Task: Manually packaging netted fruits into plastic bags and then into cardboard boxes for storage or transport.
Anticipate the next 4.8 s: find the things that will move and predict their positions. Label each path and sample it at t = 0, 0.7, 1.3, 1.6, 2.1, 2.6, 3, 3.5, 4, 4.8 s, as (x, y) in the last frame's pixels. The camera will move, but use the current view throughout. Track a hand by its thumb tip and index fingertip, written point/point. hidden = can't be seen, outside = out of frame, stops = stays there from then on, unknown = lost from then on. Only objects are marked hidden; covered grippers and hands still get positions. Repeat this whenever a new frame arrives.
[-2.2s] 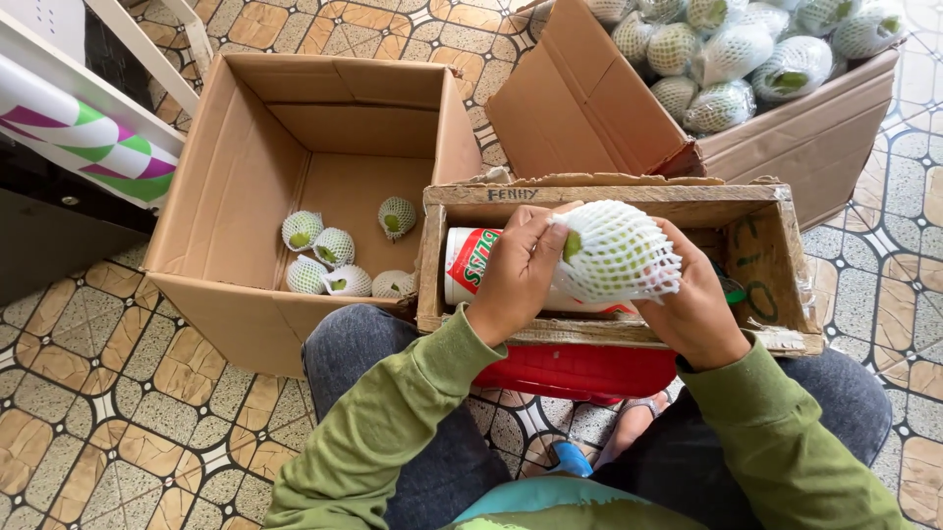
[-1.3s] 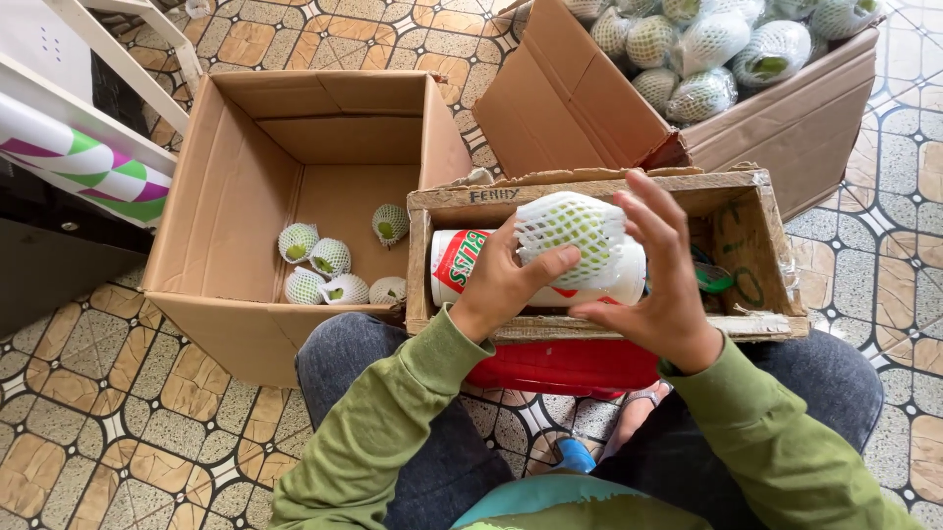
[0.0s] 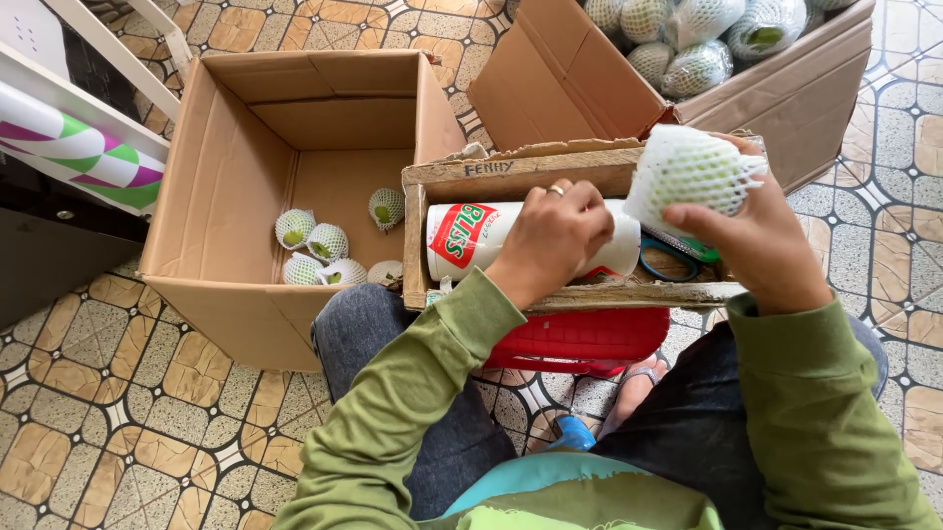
green fruit in white foam net: (693, 178) (633, 227) (639, 212) (655, 195) (709, 171) (736, 118) (686, 150) (605, 245) (567, 232) (573, 238)
Bliss plastic wrap roll: (533, 243) (536, 248) (549, 247) (529, 232) (541, 234) (544, 238) (550, 254) (534, 251) (543, 252) (543, 252)
left hand: (610, 228)/(598, 230) (570, 225)/(550, 243) (493, 261)/(482, 260) (471, 171)/(469, 185) (458, 117)/(454, 137) (473, 63)/(472, 90) (621, 160)/(592, 174) (638, 95)/(630, 102) (680, 165)/(667, 180) (578, 366)/(582, 344)
right hand: (670, 218)/(699, 150) (641, 274)/(605, 195) (648, 253)/(620, 185) (661, 228)/(634, 166) (717, 215)/(691, 129) (758, 154)/(709, 73) (690, 203)/(649, 105) (587, 272)/(565, 234) (564, 209)/(552, 219) (584, 216)/(567, 221)

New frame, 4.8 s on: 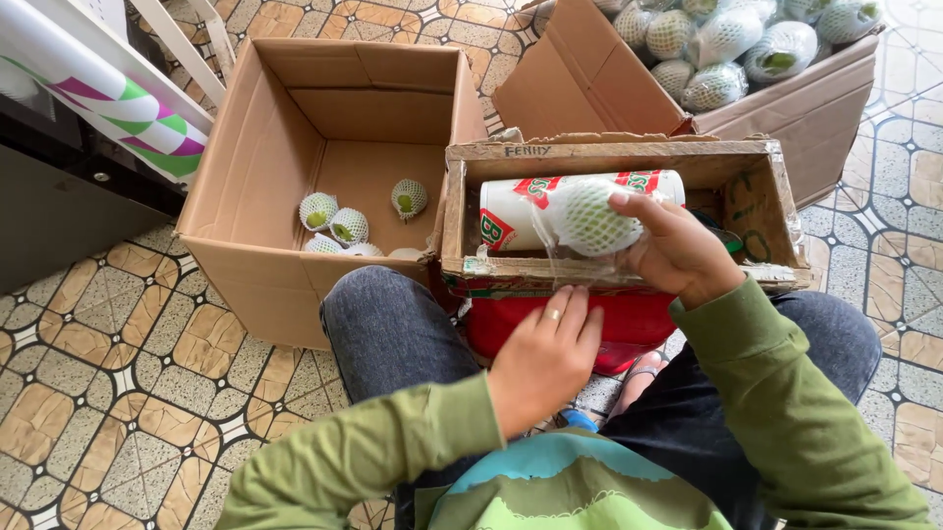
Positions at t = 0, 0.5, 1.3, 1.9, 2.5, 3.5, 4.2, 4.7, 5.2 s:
green fruit in white foam net: (595, 216) (591, 187) (592, 185) (608, 190) (596, 196) (577, 199) (602, 201) (565, 230) (575, 296)
green utility knife: (715, 235) (715, 235) (715, 235) (715, 235) (715, 235) (715, 235) (715, 235) (732, 210) (745, 191)
left hand: (596, 330)/(600, 311) (587, 176)/(568, 199) (624, 193)/(569, 173) (577, 216)/(541, 198) (617, 185)/(587, 179) (594, 208)/(541, 177) (569, 228)/(564, 212) (593, 224)/(579, 205) (602, 330)/(559, 266)
right hand: (608, 195)/(589, 202) (609, 170)/(596, 174) (643, 251)/(628, 232) (634, 169)/(604, 194) (658, 187)/(653, 182) (593, 209)/(593, 197) (590, 222)/(632, 196) (656, 227)/(651, 220) (679, 246)/(701, 236)

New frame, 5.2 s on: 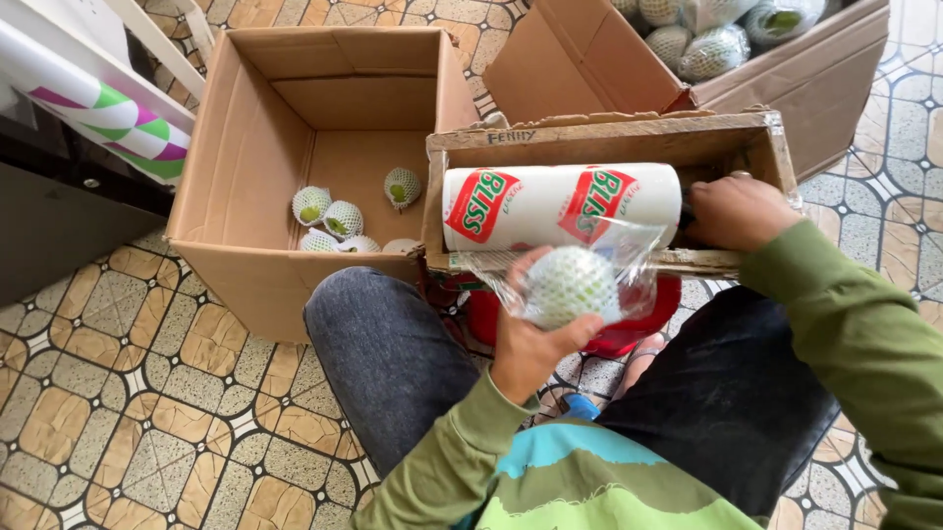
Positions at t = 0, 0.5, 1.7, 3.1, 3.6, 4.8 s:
green fruit in white foam net: (569, 289) (567, 310) (559, 342) (608, 230) (584, 249) outside
green utility knife: (750, 169) (760, 151) (829, 272) (692, 221) stops
left hand: (597, 323)/(553, 258) (592, 338)/(554, 286) (545, 340)/(587, 311) (592, 286)/(493, 196) (597, 308)/(588, 197) (514, 182)/(528, 169)
right hand: (681, 227)/(704, 215) (793, 200)/(767, 178) (838, 272)/(872, 269) (626, 279)/(603, 205) (659, 273)/(645, 211) outside

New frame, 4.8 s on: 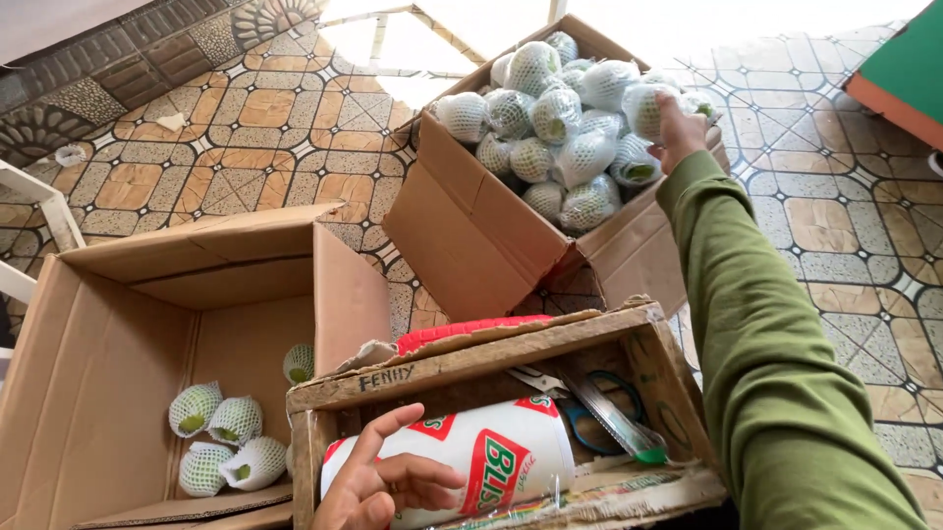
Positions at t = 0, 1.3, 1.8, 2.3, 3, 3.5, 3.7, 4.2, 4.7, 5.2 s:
green fruit in white foam net: (301, 364) hidden (287, 357) outside outside (474, 459) (482, 452) (449, 448) (525, 468) (601, 412)
left hand: (387, 495)/(420, 410) (329, 329)/(324, 319) (305, 356)/(289, 325) (195, 508)/(205, 385) outside/(440, 455) (479, 468)/(458, 360) (486, 454)/(426, 375) (480, 449)/(425, 354) (488, 486)/(471, 414) (465, 491)/(474, 414)

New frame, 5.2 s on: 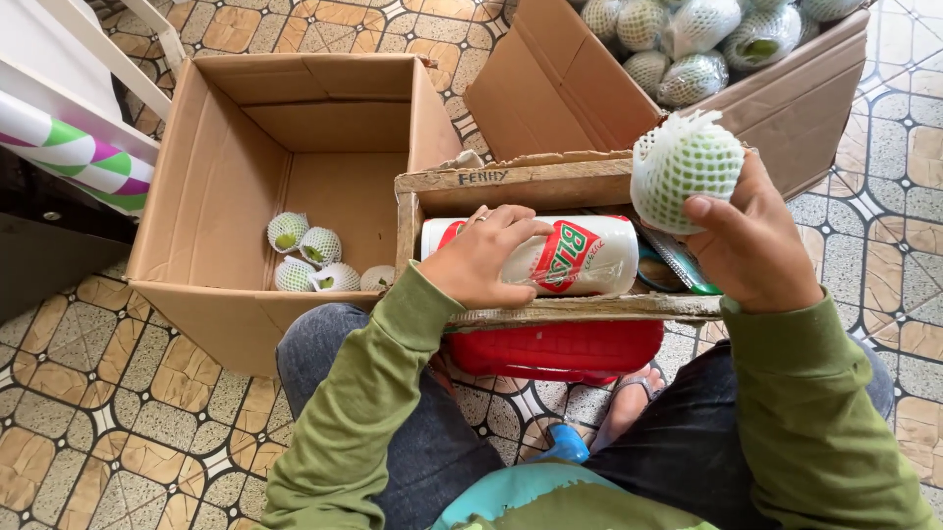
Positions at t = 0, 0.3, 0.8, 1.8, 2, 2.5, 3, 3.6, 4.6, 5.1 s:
green fruit in white foam net: (687, 174) (700, 176) (683, 195) (629, 265) (633, 262) (636, 255) (641, 245) stops
left hand: (530, 287)/(549, 227) (519, 295)/(552, 219) (530, 287)/(561, 207) (607, 209)/(605, 215) (577, 221)/(583, 226) (503, 267)/(490, 268) (509, 234)/(501, 228) (453, 224)/(449, 219) (489, 249)/(475, 263) (444, 222)/(438, 227)
right hand: (695, 202)/(696, 137) (715, 188)/(707, 143) (677, 218)/(689, 163) (651, 305)/(601, 228) (650, 312)/(598, 233) (652, 304)/(604, 229) (656, 292)/(612, 221) (661, 294)/(611, 215) (672, 280)/(613, 207) (669, 282)/(610, 209)

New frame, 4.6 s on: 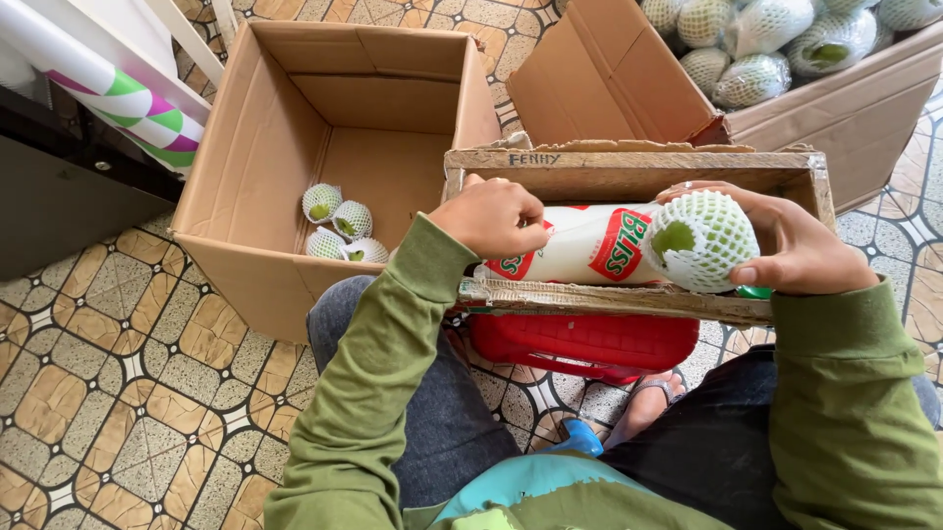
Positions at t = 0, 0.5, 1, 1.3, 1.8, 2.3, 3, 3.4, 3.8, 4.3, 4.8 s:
green fruit in white foam net: (701, 241) (698, 241) (696, 242) (697, 243) (721, 241) (753, 229) (741, 264) (694, 236) (583, 244) (602, 222) (608, 243)
Bliss plastic wrap roll: (575, 244) (575, 244) (575, 244) (575, 244) (579, 237) (573, 231) (568, 245) (571, 246) (582, 219) stops
left hand: (536, 231)/(518, 245) (497, 198)/(490, 203) (511, 197)/(534, 198) (514, 223)/(518, 225) (508, 192)/(503, 196) (503, 149)/(502, 152) (647, 254)/(669, 192) (659, 145)/(656, 146) (674, 105)/(658, 127) (673, 277)/(673, 267) (696, 181)/(710, 180)
right hand: (732, 275)/(671, 199) (730, 278)/(667, 200) (729, 278)/(666, 200) (725, 282)/(666, 201) (756, 277)/(680, 201) (791, 275)/(721, 178) (795, 333)/(700, 195) (712, 275)/(680, 199) (579, 254)/(599, 238) (603, 243)/(621, 240) (605, 228)/(617, 196)

